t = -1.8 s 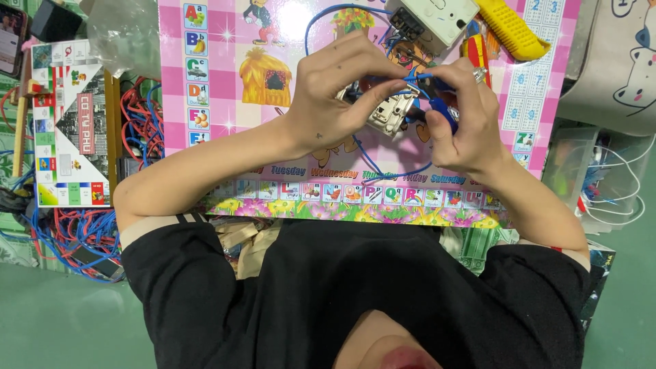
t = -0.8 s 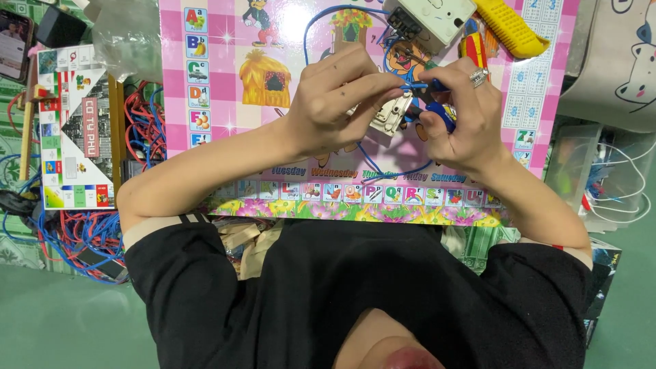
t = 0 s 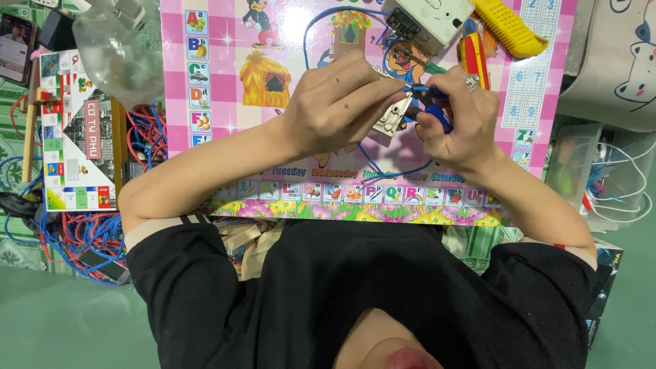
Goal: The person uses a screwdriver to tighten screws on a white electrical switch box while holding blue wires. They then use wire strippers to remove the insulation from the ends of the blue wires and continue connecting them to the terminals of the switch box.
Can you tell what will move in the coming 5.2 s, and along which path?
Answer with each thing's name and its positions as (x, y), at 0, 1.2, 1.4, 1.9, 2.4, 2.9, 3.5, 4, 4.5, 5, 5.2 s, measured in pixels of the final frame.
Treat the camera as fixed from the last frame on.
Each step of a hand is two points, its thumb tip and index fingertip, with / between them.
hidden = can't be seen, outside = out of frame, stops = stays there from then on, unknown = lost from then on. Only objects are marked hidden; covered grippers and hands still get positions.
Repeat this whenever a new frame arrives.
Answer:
blue-handled wire cutters: (436, 110) (435, 110) (434, 110) (433, 111) (431, 116) (426, 119) (425, 120) (425, 121) (425, 119) (459, 142) (467, 151)
short piece of blue wire: (409, 88) (407, 91) (407, 92) (406, 96) (404, 102) (401, 109) (401, 113) (401, 114) (401, 109) (427, 124) (433, 133)
left hand: (402, 94)/(398, 82) (404, 98)/(401, 87) (402, 99)/(398, 88) (401, 100)/(399, 89) (398, 99)/(392, 97) (393, 98)/(391, 103) (392, 100)/(395, 104) (392, 101)/(395, 105) (390, 97)/(392, 102) (422, 129)/(425, 120) (424, 136)/(431, 129)
right hand: (424, 118)/(429, 88) (428, 115)/(425, 75) (425, 117)/(425, 70) (423, 123)/(423, 74) (421, 129)/(424, 77) (417, 133)/(424, 77) (415, 137)/(424, 81) (415, 137)/(426, 83) (414, 133)/(425, 85) (446, 151)/(463, 117) (450, 156)/(472, 127)

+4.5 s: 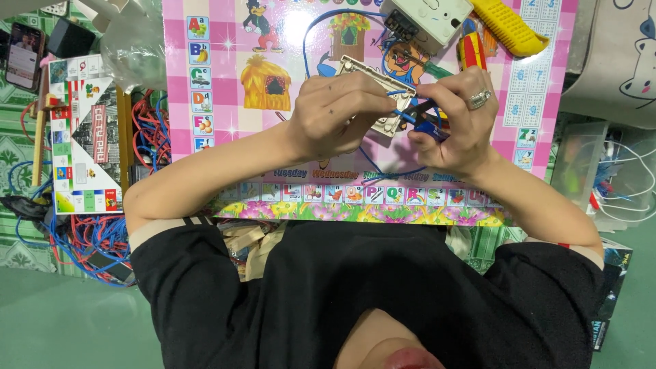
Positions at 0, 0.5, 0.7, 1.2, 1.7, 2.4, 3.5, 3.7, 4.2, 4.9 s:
blue-handled wire cutters: (424, 122) (460, 144) (468, 153) (441, 125) (430, 108) (427, 107) (420, 96) (432, 96) (447, 104) (444, 113)
short piece of blue wire: (400, 114) (425, 128) (432, 136) (401, 115) (382, 104) (376, 105) (388, 88) (402, 80) (423, 91) (420, 103)
left hand: (389, 102)/(391, 107) (420, 133)/(424, 124) (422, 140)/(430, 132) (390, 112)/(398, 106) (370, 106)/(380, 94) (365, 108)/(368, 100) (369, 91)/(379, 90) (389, 79)/(382, 88) (409, 86)/(405, 92) (406, 91)/(413, 94)
right hand: (414, 136)/(424, 88) (447, 153)/(463, 119) (450, 159)/(472, 129) (426, 136)/(444, 101) (415, 120)/(428, 82) (412, 119)/(422, 82) (411, 114)/(407, 69) (426, 108)/(417, 72) (436, 118)/(436, 69) (432, 128)/(435, 76)

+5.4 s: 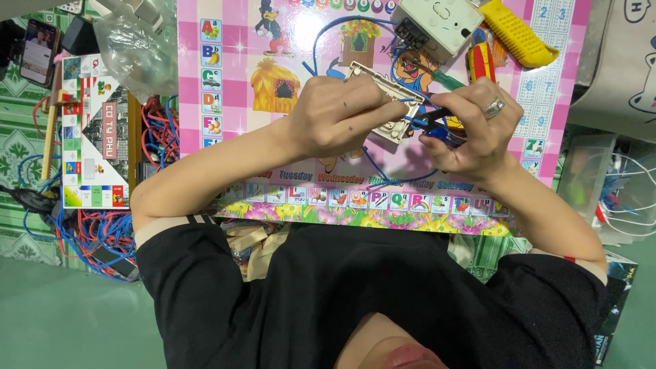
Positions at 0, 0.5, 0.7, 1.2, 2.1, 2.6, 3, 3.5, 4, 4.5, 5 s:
blue-handled wire cutters: (436, 125) (436, 126) (436, 127) (429, 126) (422, 112) (422, 112) (434, 113) (475, 74) (443, 129) (488, 106) (453, 125)
short piece of blue wire: (408, 118) (407, 121) (407, 121) (393, 112) (384, 100) (382, 95) (374, 68) (346, 9) (351, 43) (399, 53) (384, 83)
left hand: (396, 107)/(404, 109) (400, 110)/(407, 110) (398, 108)/(405, 109) (415, 123)/(397, 115) (424, 109)/(365, 117) (418, 103)/(360, 113) (422, 104)/(358, 95) (348, 21)/(365, 24) (348, 36)/(363, 34) (378, 56)/(384, 48) (409, 99)/(412, 78)
right hand: (425, 143)/(431, 94) (426, 144)/(432, 95) (424, 143)/(431, 98) (420, 138)/(415, 108) (427, 120)/(407, 120) (432, 121)/(410, 120) (436, 122)/(419, 116) (460, 89)/(440, 76) (412, 142)/(399, 110) (453, 117)/(444, 74) (423, 125)/(420, 88)

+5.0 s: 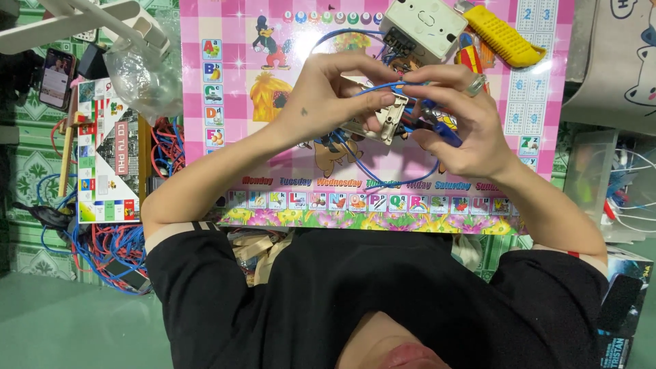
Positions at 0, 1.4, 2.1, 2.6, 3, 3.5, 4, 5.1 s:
blue-handled wire cutters: (439, 125) (425, 121) (424, 115) (429, 112) (427, 114) (427, 115) (424, 116) (418, 121)
short piece of blue wire: (371, 89) (398, 94) (397, 94) (396, 88) (395, 89) (393, 90) (391, 92) (382, 109)
left hand: (394, 102)/(397, 83) (392, 97)/(391, 94) (392, 96)/(387, 92) (390, 93)/(391, 96) (378, 94)/(388, 90) (375, 90)/(384, 88) (372, 98)/(383, 93) (379, 114)/(384, 115)
right hand: (411, 127)/(405, 92) (410, 121)/(413, 81) (413, 117)/(417, 89) (416, 112)/(420, 88) (413, 116)/(413, 92) (413, 117)/(418, 91) (411, 115)/(411, 89) (406, 122)/(409, 93)

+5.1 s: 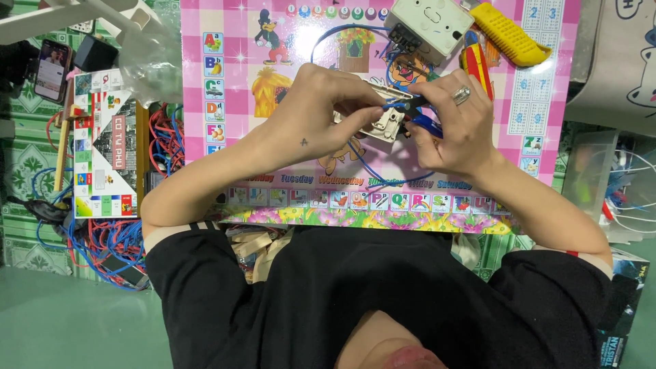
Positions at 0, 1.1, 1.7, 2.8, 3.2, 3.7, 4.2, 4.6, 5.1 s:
blue-handled wire cutters: (422, 118) (425, 122) (428, 120) (420, 120) (418, 115) (417, 111) (418, 108) (425, 108) (467, 88)
short piece of blue wire: (387, 106) (396, 107) (399, 104) (376, 104) (378, 100) (375, 93) (374, 90) (366, 83) (345, 42)
left hand: (384, 110)/(389, 111) (379, 110)/(386, 111) (376, 97)/(391, 102) (408, 115)/(381, 115) (406, 100)/(368, 117) (409, 96)/(359, 112) (412, 94)/(360, 110) (412, 88)/(362, 101) (364, 54)/(347, 68)
right hand: (411, 118)/(414, 89) (410, 127)/(409, 95) (410, 126)/(415, 97) (408, 128)/(407, 108) (413, 121)/(401, 112) (420, 117)/(404, 109) (421, 117)/(405, 107) (421, 117)/(416, 104) (475, 73)/(438, 77)

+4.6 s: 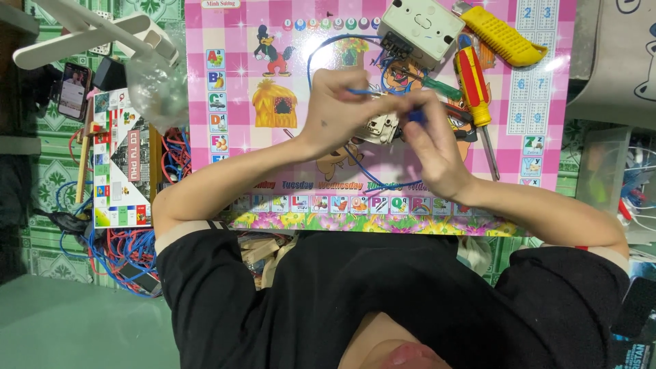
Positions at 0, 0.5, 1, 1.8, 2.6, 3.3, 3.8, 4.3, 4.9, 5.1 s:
blue-handled wire cutters: (415, 113) (456, 92) (457, 100) (468, 105) (418, 113) stops
short piece of blue wire: (358, 91) (331, 54) (353, 51) (399, 73) (411, 78) (411, 80) stops
left hand: (402, 94)/(355, 109) (350, 64)/(336, 78) (358, 74)/(372, 55) (378, 91)/(376, 78) (376, 93)/(367, 82) (382, 98)/(370, 66) (379, 95)/(378, 88) stops
right hand: (411, 121)/(407, 110) (463, 77)/(428, 83) (430, 114)/(428, 86) (434, 127)/(434, 70) (410, 120)/(405, 84) (405, 119)/(401, 97) (403, 120)/(401, 96) (403, 121)/(402, 96) stops

